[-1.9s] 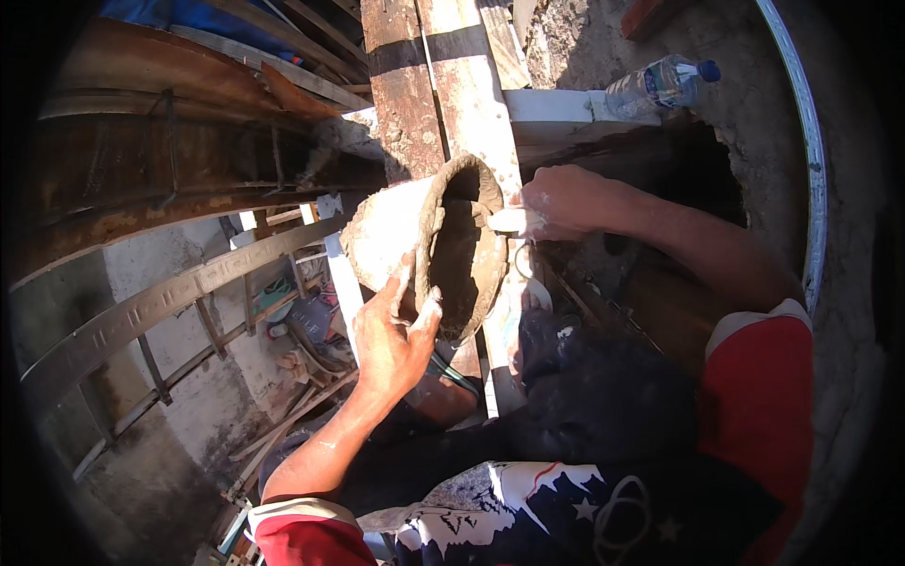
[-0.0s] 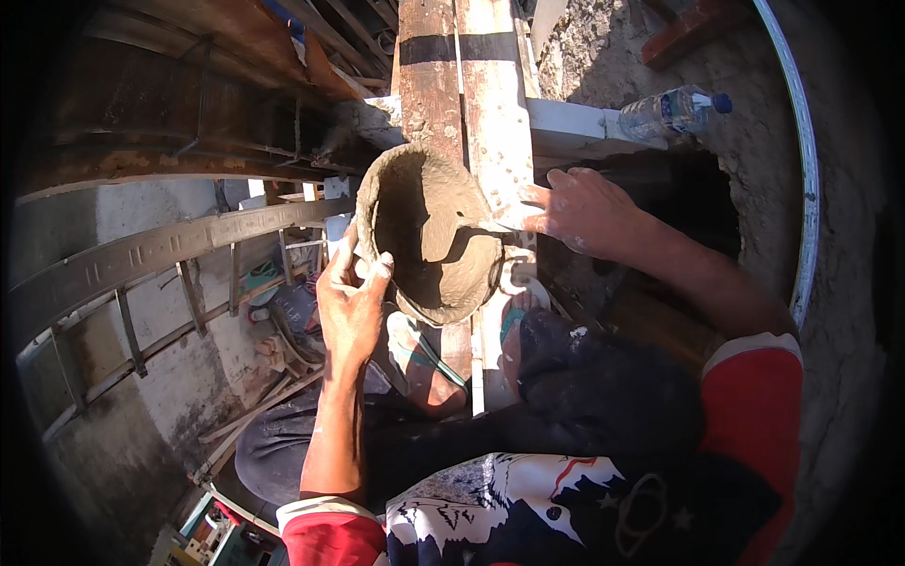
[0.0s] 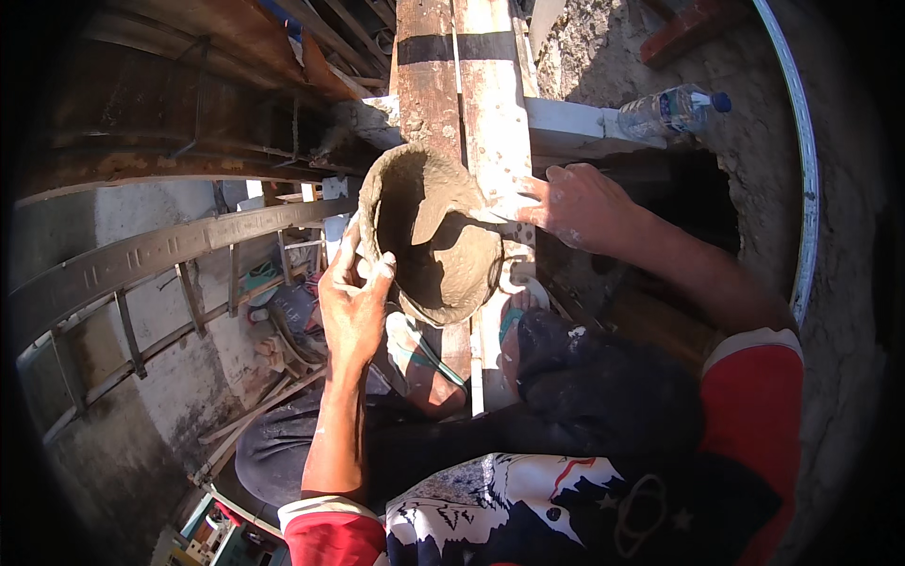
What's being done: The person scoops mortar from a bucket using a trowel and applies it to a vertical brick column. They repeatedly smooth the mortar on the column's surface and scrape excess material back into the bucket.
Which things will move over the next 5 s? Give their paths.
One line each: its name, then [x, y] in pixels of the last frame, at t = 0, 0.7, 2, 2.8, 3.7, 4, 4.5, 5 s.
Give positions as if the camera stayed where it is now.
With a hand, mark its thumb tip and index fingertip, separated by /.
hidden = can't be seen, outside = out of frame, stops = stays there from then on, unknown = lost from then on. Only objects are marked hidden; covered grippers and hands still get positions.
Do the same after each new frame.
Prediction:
pointed steel trowel with pale handle: [458, 209] [487, 281] [616, 29] [744, 167] [740, 173] [675, 128] [492, 152] [382, 128]
mortar-coated bucket: [430, 233] [438, 274] [603, 216] [577, 255] [613, 251] [616, 237] hidden hidden
left hand: [392, 258]/[368, 218] [418, 304]/[407, 256] [571, 223]/[555, 186] [610, 283]/[573, 250] [642, 290]/[607, 257] [642, 287]/[644, 267] [443, 340]/[458, 298] [345, 355]/[343, 317]
right hand: [537, 215]/[522, 207] [534, 285]/[524, 281] [701, 107]/[695, 60] [771, 184]/[760, 154] [765, 222]/[766, 201] [724, 205]/[717, 189] [506, 235]/[509, 216] [407, 162]/[414, 161]

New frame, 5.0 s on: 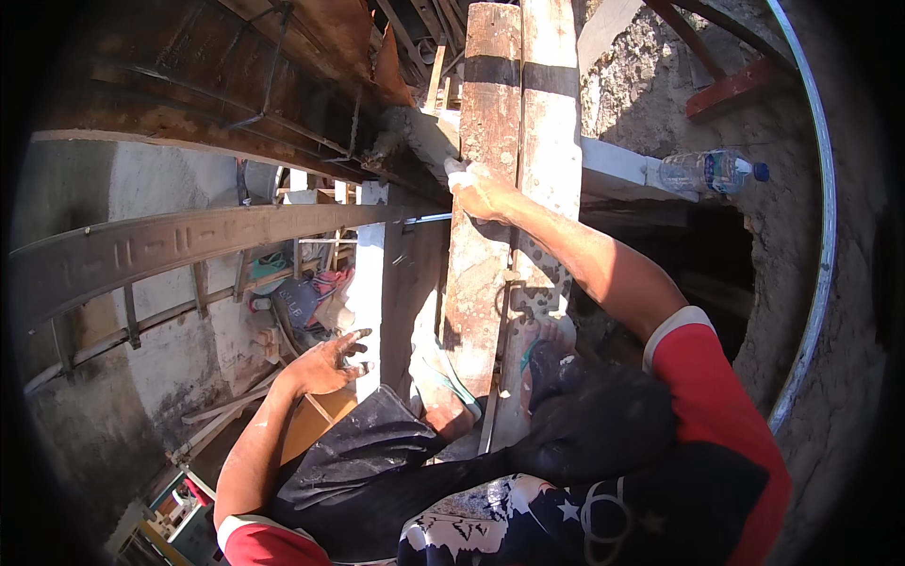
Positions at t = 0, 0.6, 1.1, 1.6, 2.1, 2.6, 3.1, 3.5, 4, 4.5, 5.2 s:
pointed steel trowel with pale handle: [431, 144] [423, 135] [496, 113] [676, 257] [674, 275] [695, 242] [743, 215] [615, 74] [437, 95] [433, 113] [620, 240]
mortar-coated bucket with wire handle: hidden hidden hidden hidden [628, 281] [637, 281] [649, 315] [664, 250] [581, 222] [535, 212] [515, 225]
left hand: [368, 370]/[367, 331] [377, 372]/[381, 339] [410, 349]/[417, 317] [317, 313]/[323, 284] [296, 329]/[296, 307] [302, 321]/[298, 301] [337, 332]/[334, 305] [366, 319]/[369, 293] [327, 326]/[324, 305] [373, 286]/[381, 270] [419, 227]/[425, 220]
right hand: [453, 183]/[458, 183] [473, 163]/[454, 135] [547, 201]/[550, 165] [657, 312]/[669, 302] [651, 321]/[672, 314] [662, 294]/[663, 297] [708, 324]/[709, 322] [647, 338]/[635, 271] [482, 314]/[503, 229] [464, 290]/[471, 267] [649, 306]/[667, 284]

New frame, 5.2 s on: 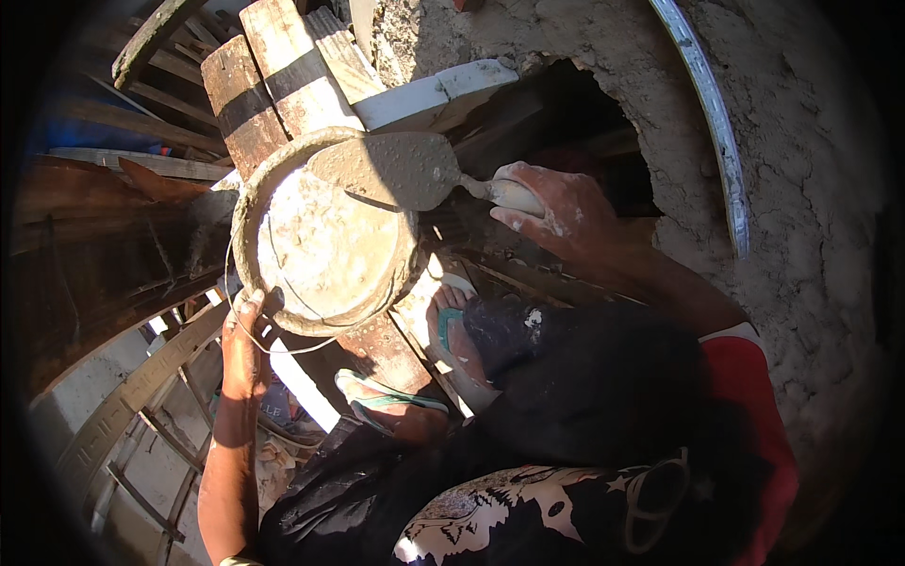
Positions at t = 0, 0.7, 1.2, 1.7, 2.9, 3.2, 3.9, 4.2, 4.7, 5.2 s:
pointed steel trowel with pale handle: [421, 175] [400, 132] [374, 185] [428, 223] [364, 137] [421, 174] [401, 211] [295, 188] [345, 199] [388, 210]
mortar-coated bucket with wire handle: [325, 233] [322, 238] [339, 230] [339, 231] [342, 230] [358, 205] [338, 235] [336, 239] [351, 199] [366, 202]
left hand: [252, 298]/[260, 284] [256, 299]/[263, 277] [288, 285]/[291, 281] [287, 297]/[288, 285] [292, 298]/[303, 299] [320, 264]/[323, 266] [291, 308]/[304, 298] [303, 326]/[310, 313] [313, 291]/[307, 287] [305, 267]/[307, 270]
right hand: [500, 218]/[508, 181] [492, 134]/[485, 94] [418, 192]/[413, 164] [460, 229]/[457, 206] [455, 118]/[435, 74] [442, 177]/[433, 147] [460, 205]/[470, 185] [317, 150]/[347, 134] [183, 168]/[205, 133] unknown

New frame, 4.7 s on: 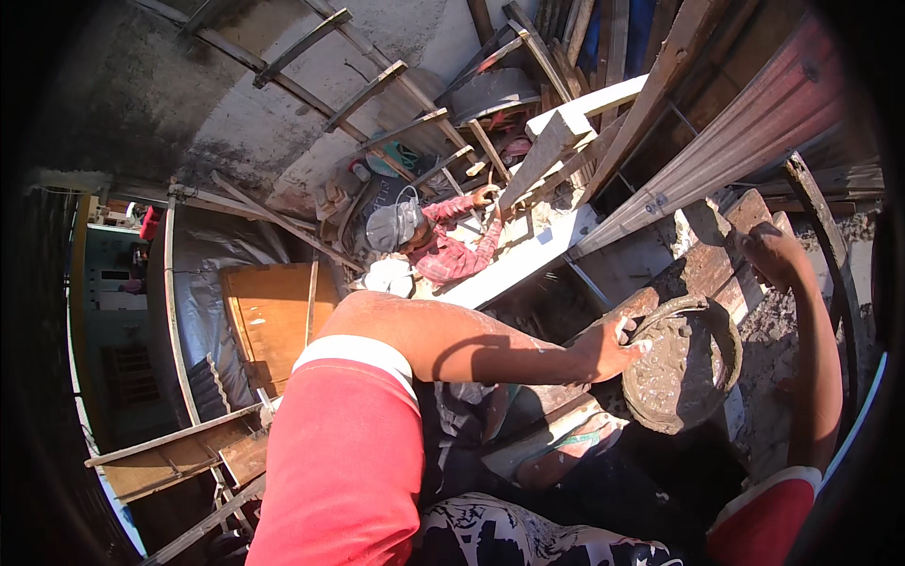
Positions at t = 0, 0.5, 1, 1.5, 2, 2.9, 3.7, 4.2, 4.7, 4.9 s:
pointed steel trowel with pale handle: [702, 377] [685, 399] [670, 419] [664, 422] [719, 390] [700, 424] [652, 447] [675, 430] [683, 238] [699, 237]
mortar-coated bucket with wire handle: [680, 364] [676, 378] [689, 381] [686, 377] [669, 364] [698, 387] [701, 395] [679, 374] [674, 366] [672, 368]
left hand: [630, 348]/[615, 331] [650, 342]/[639, 338] [658, 363]/[655, 361] [650, 360]/[645, 361] [626, 336]/[626, 338] [667, 373]/[667, 372] [675, 392]/[675, 387] [632, 347]/[633, 345] [624, 332]/[628, 328] [623, 339]/[626, 337]

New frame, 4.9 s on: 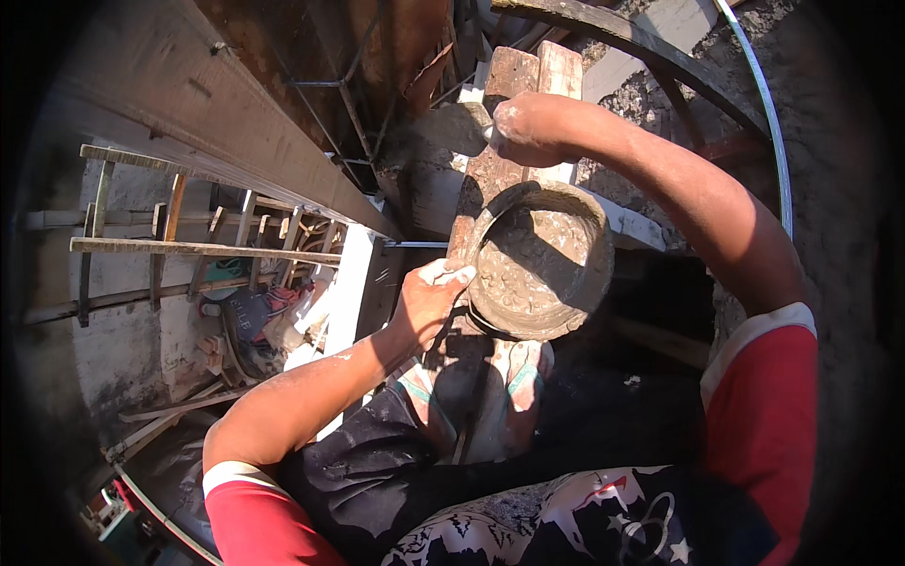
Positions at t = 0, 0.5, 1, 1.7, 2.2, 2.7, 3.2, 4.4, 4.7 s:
pointed steel trowel with pale handle: [460, 130] [611, 249] [586, 323] [600, 282] [424, 132] [624, 243] [596, 329] [433, 139] [630, 225]
mortar-coated bucket with wire handle: [539, 260] [578, 266] [579, 268] [536, 261] [533, 260] [584, 271] [586, 282] [547, 261] [553, 267]
left hand: [467, 278]/[471, 271] [540, 290]/[541, 286] [545, 299]/[546, 290] [463, 280]/[470, 274] [470, 276]/[472, 257] [552, 302]/[546, 267] [548, 295]/[541, 266] [481, 275]/[481, 255] [498, 278]/[492, 259]
right hand: [507, 154]/[519, 146] [636, 283]/[638, 257] [598, 347]/[599, 333] [663, 319]/[646, 300] [464, 142]/[489, 143] [660, 281]/[660, 257] [608, 352]/[607, 333] [480, 152]/[502, 149] [700, 274]/[702, 241]

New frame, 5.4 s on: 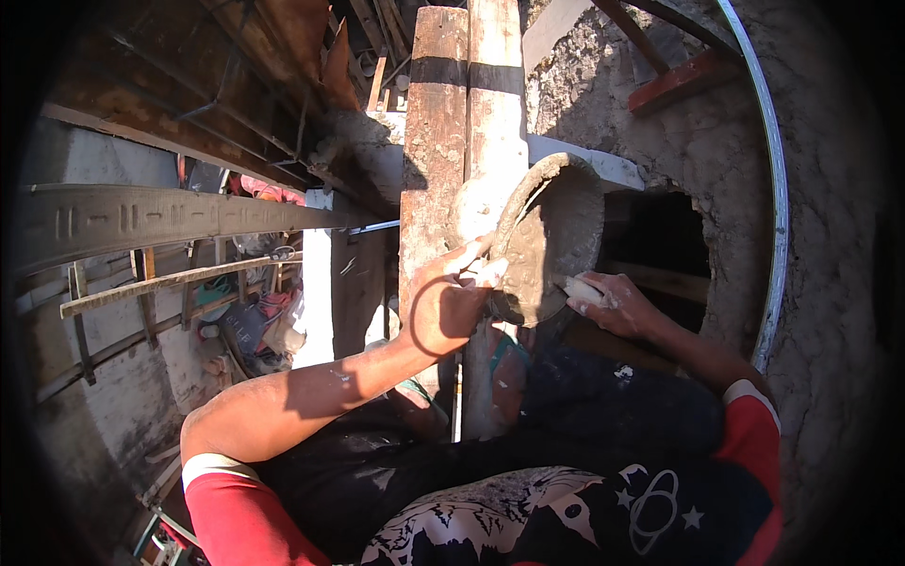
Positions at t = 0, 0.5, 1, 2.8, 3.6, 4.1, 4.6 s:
pointed steel trowel with pale handle: [554, 282] [577, 282] [552, 202] [558, 272] [360, 107] [608, 190] [554, 281]
mortar-coated bucket with wire handle: [537, 239] [530, 233] [492, 237] [503, 227] [507, 226] [524, 233] [523, 239]
left hand: [495, 275]/[490, 247] [492, 271]/[485, 242] [425, 272]/[427, 253] [445, 253]/[444, 225] [448, 254]/[447, 231] [509, 280]/[501, 243] [491, 279]/[486, 237]
right hand: [575, 307]/[578, 290] [598, 306]/[599, 289] [640, 226]/[627, 220] [596, 306]/[599, 292] [401, 124]/[430, 110] [660, 235]/[654, 197] [577, 308]/[578, 281]

